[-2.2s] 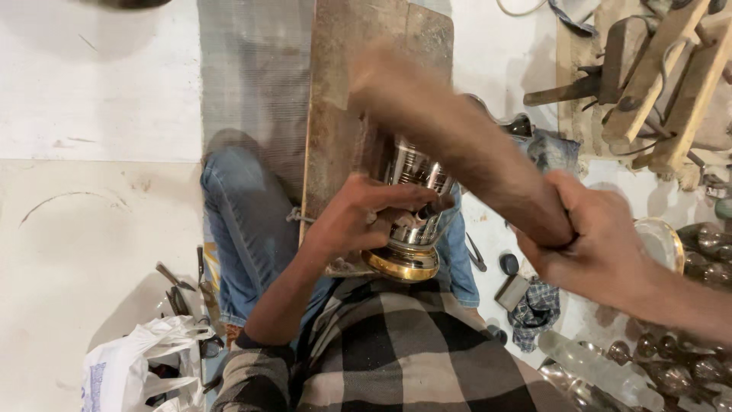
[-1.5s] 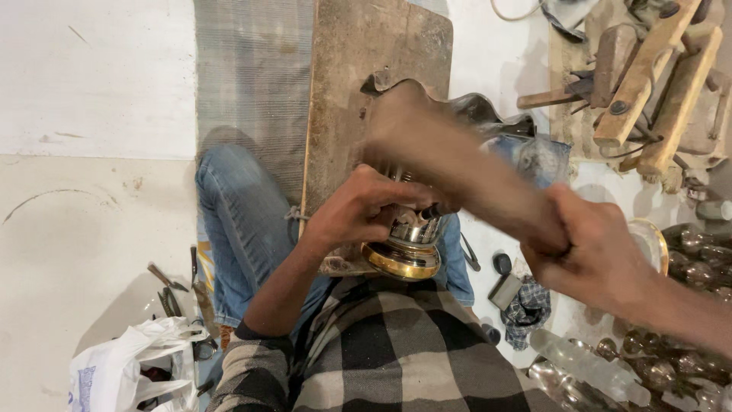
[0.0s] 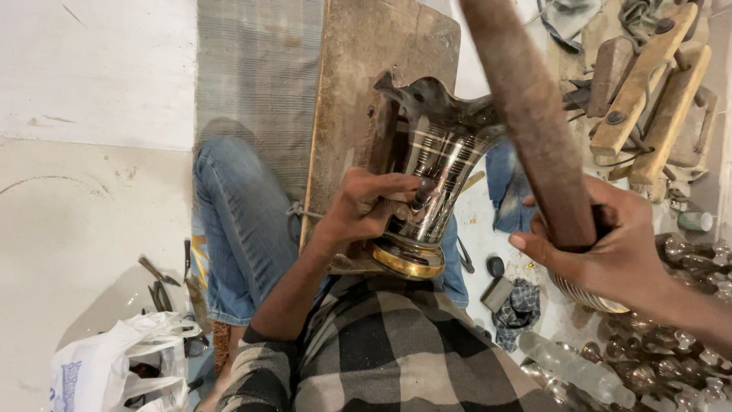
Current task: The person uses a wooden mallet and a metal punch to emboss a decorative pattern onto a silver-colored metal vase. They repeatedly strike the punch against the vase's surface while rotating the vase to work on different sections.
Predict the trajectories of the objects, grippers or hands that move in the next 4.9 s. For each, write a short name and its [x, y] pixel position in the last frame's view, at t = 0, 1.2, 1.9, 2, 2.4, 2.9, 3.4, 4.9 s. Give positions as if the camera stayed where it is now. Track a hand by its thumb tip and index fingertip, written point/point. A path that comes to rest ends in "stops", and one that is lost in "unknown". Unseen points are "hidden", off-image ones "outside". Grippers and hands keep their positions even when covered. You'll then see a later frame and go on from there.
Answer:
wooden mallet: [528, 114] [451, 120] [486, 82] [445, 124] [445, 141] [452, 116] [479, 89] [458, 143]
metal punch: [420, 192] [451, 180] [450, 177] [451, 180] [450, 188] [452, 183] [455, 181] [450, 187]
silver metal vase: [432, 181] [458, 188] [450, 182] [451, 184] [450, 188] [444, 185] [446, 179] [443, 185]
left hand: [398, 197]/[424, 175] [437, 189]/[445, 163] [429, 191]/[444, 165] [430, 193]/[446, 164] [434, 193]/[448, 169] [423, 194]/[446, 168] [415, 204]/[449, 167] [415, 206]/[449, 170]
right hand: [519, 239]/[530, 205] [557, 209]/[554, 172] [556, 204]/[570, 162] [575, 202]/[572, 168] [569, 219]/[562, 180] [556, 220]/[557, 182] [551, 198]/[564, 167] [555, 227]/[554, 184]

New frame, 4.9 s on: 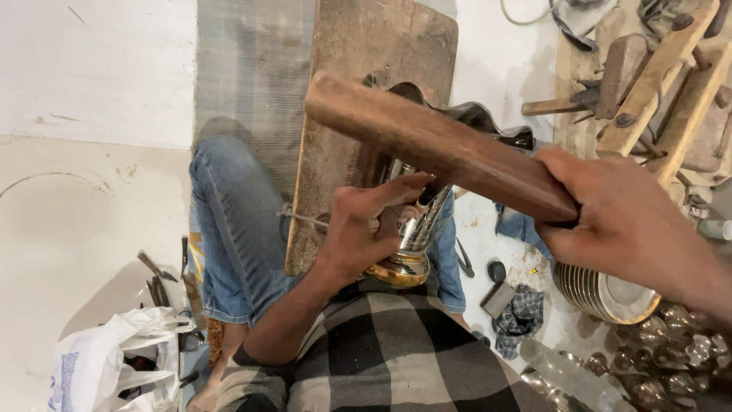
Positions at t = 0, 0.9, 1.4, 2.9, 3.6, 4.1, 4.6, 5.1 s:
wooden mallet: [441, 149] [447, 142] [440, 163] [477, 175] [477, 183] [536, 112] [462, 148] [475, 96]
metal punch: [429, 195] [432, 194] [427, 203] [425, 208] [421, 207] [420, 191] [420, 188] [417, 185]
left hand: [394, 213]/[427, 177] [393, 208]/[428, 177] [395, 212]/[431, 180] [384, 214]/[425, 192] [386, 213]/[428, 190] [386, 196]/[419, 178] [389, 199]/[419, 171] [381, 196]/[412, 168]
right hand: [539, 239]/[539, 193] [521, 233]/[524, 197] [550, 247]/[551, 215] [535, 249]/[548, 221] [546, 262]/[544, 223] [527, 234]/[545, 216] [549, 237]/[546, 193] [522, 205]/[529, 163]

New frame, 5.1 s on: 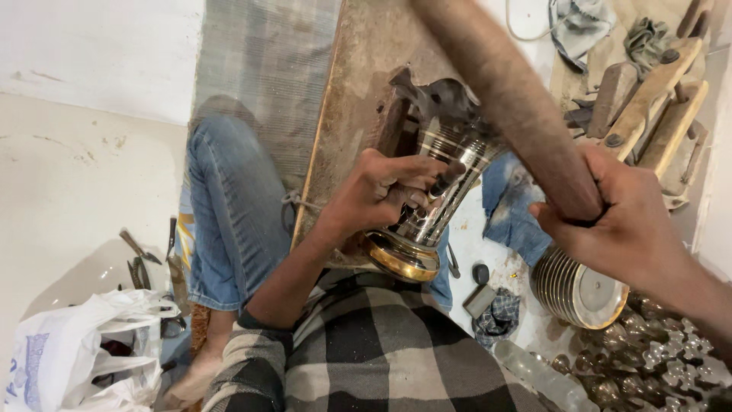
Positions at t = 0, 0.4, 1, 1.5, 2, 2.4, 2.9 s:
wooden mallet: [512, 101] [475, 130] [467, 139] [493, 110] [479, 143] [553, 92] [462, 142]
left hand: [404, 190]/[443, 164] [413, 187]/[439, 164] [410, 188]/[442, 161] [403, 187]/[443, 165] [404, 184]/[443, 164] [414, 189]/[445, 164] [418, 181]/[449, 154]
right hand: [548, 209]/[558, 169] [553, 217]/[562, 185] [551, 218]/[555, 185] [554, 210]/[567, 187] [561, 225]/[564, 186] [556, 204]/[574, 175] [547, 234]/[547, 192]

